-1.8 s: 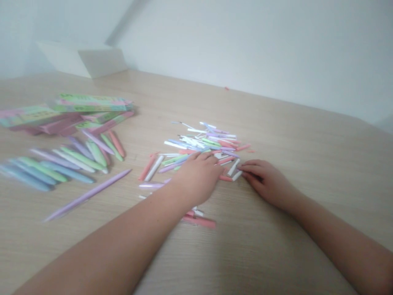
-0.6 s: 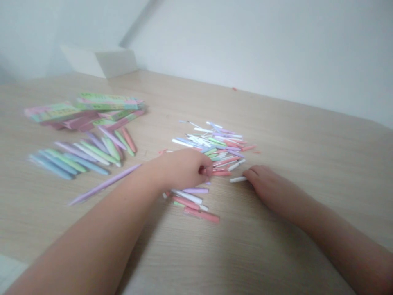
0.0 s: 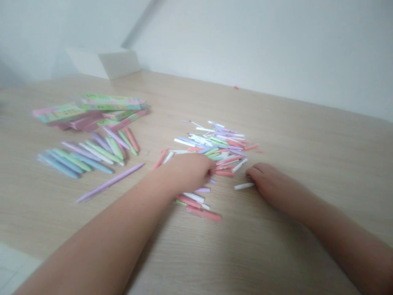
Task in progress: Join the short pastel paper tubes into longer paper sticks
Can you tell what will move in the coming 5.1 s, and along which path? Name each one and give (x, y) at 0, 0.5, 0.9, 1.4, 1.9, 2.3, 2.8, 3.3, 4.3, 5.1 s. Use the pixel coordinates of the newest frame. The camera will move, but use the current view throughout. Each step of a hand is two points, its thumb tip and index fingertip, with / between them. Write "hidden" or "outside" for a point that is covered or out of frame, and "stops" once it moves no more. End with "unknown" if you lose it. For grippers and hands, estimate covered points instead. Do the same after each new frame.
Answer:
short white tube: (244, 186) (244, 187) (246, 188) (237, 177) stops
left hand: (206, 178)/(210, 176) (210, 178)/(212, 176) (213, 179)/(211, 180) (221, 176)/(220, 178) (209, 175)/(211, 178) (213, 176)/(212, 179) (221, 171)/(221, 176) (241, 183)/(240, 181) (243, 184)/(241, 180) (243, 187)/(241, 188)
right hand: (256, 180)/(251, 184) (261, 179)/(260, 182) (253, 205)/(256, 210) (247, 194)/(238, 191) (247, 193)/(239, 190) (248, 194)/(239, 191) (259, 193)/(251, 188) (255, 195)/(248, 191) stops

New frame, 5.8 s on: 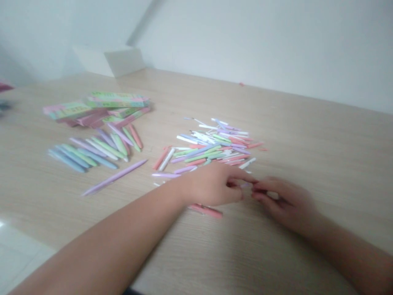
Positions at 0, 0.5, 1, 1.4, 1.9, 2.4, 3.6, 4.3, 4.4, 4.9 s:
small purple tip piece: (247, 185) (221, 151) (200, 124) (195, 121) (184, 113) (160, 105) (196, 121) (240, 152) (241, 152) (237, 147)
purple tube: hidden hidden hidden hidden hidden hidden (220, 186) (249, 168) (249, 168) (257, 169)
left hand: (241, 193)/(257, 185) (228, 151)/(231, 143) (208, 127)/(209, 121) (201, 122)/(201, 117) (190, 112)/(189, 108) (168, 100)/(164, 98) (205, 120)/(204, 115) (243, 149)/(239, 148) (246, 150)/(241, 149) (256, 162)/(260, 156)
right hand: (258, 194)/(253, 190) (257, 180)/(248, 179) (242, 152)/(235, 149) (235, 149)/(233, 149) (211, 148)/(210, 150) (173, 169)/(175, 170) (222, 181)/(221, 166) (260, 175)/(272, 184) (260, 175)/(274, 186) (262, 172)/(277, 189)

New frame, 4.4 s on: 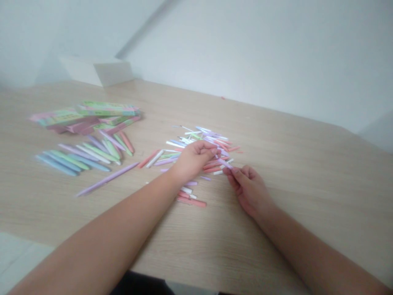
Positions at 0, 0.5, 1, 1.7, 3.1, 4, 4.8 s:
small purple tip piece: (218, 152) (214, 148) (210, 143) (196, 135) hidden hidden hidden
purple tube: (225, 165) (231, 164) (221, 159) (198, 150) hidden (190, 150) hidden
left hand: (221, 150)/(218, 150) (228, 158)/(232, 154) (219, 146)/(210, 138) (200, 139)/(195, 136) (193, 136)/(192, 127) (192, 137)/(192, 135) unknown
right hand: (233, 169)/(245, 178) (234, 167)/(247, 180) (230, 171)/(230, 174) (222, 161)/(220, 159) (210, 137)/(211, 142) (207, 180)/(206, 167) (200, 182)/(207, 186)

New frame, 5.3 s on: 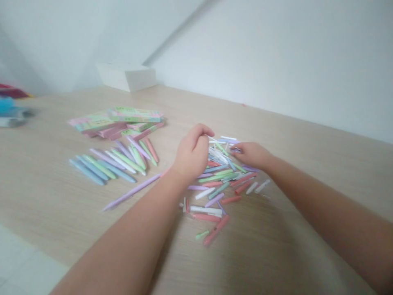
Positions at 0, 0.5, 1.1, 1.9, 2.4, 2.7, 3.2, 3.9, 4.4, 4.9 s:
thin white stick: hidden hidden (250, 165) (281, 210) (283, 213) (283, 212) (286, 213) (332, 236) (339, 238) (333, 223)
left hand: (203, 139)/(213, 137) (204, 140)/(213, 138) (240, 172)/(239, 170) (267, 213)/(260, 215) (267, 214)/(256, 216) (265, 209)/(254, 217) (270, 211)/(259, 217) (299, 224)/(281, 233) (285, 219)/(272, 229) (273, 213)/(265, 223)
right hand: (232, 153)/(230, 152) (228, 154)/(230, 155) (242, 158)/(253, 168) (270, 206)/(266, 211) (267, 208)/(265, 212) (271, 206)/(268, 211) (270, 208)/(267, 209) (301, 220)/(299, 217) (311, 220)/(297, 210) unknown

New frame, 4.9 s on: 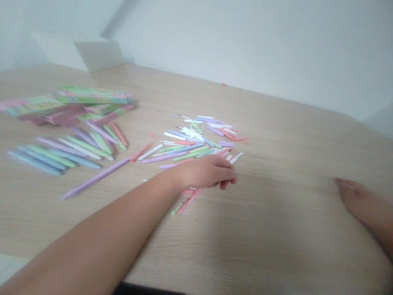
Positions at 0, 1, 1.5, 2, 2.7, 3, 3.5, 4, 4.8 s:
thin white stick: (286, 177) (286, 166) (237, 199) (234, 160) (317, 206) (276, 187) (236, 154) (235, 167) (231, 163)
left hand: (238, 176)/(232, 186) (234, 171)/(228, 181) (233, 169)/(226, 179) (227, 154)/(221, 164) (225, 160)/(216, 167) (226, 158)/(216, 166) (221, 155)/(213, 163) (217, 160)/(214, 165) (216, 161)/(212, 166)

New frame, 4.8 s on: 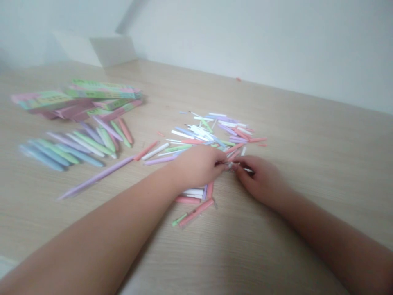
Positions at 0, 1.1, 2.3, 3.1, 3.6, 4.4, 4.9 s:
thin white stick: (244, 169) (298, 171) (223, 156) (243, 182) (242, 184) (235, 211) (261, 184)
left hand: (228, 166)/(223, 171) (231, 173)/(224, 177) (220, 143)/(215, 152) (221, 178)/(221, 182) (221, 183)/(220, 186) (219, 174)/(219, 177) (220, 161)/(217, 166)
right hand: (237, 167)/(230, 164) (276, 168)/(266, 161) (212, 166)/(216, 155) (241, 188)/(235, 187) (240, 189)/(234, 190) (228, 225)/(225, 204) (251, 187)/(241, 182)

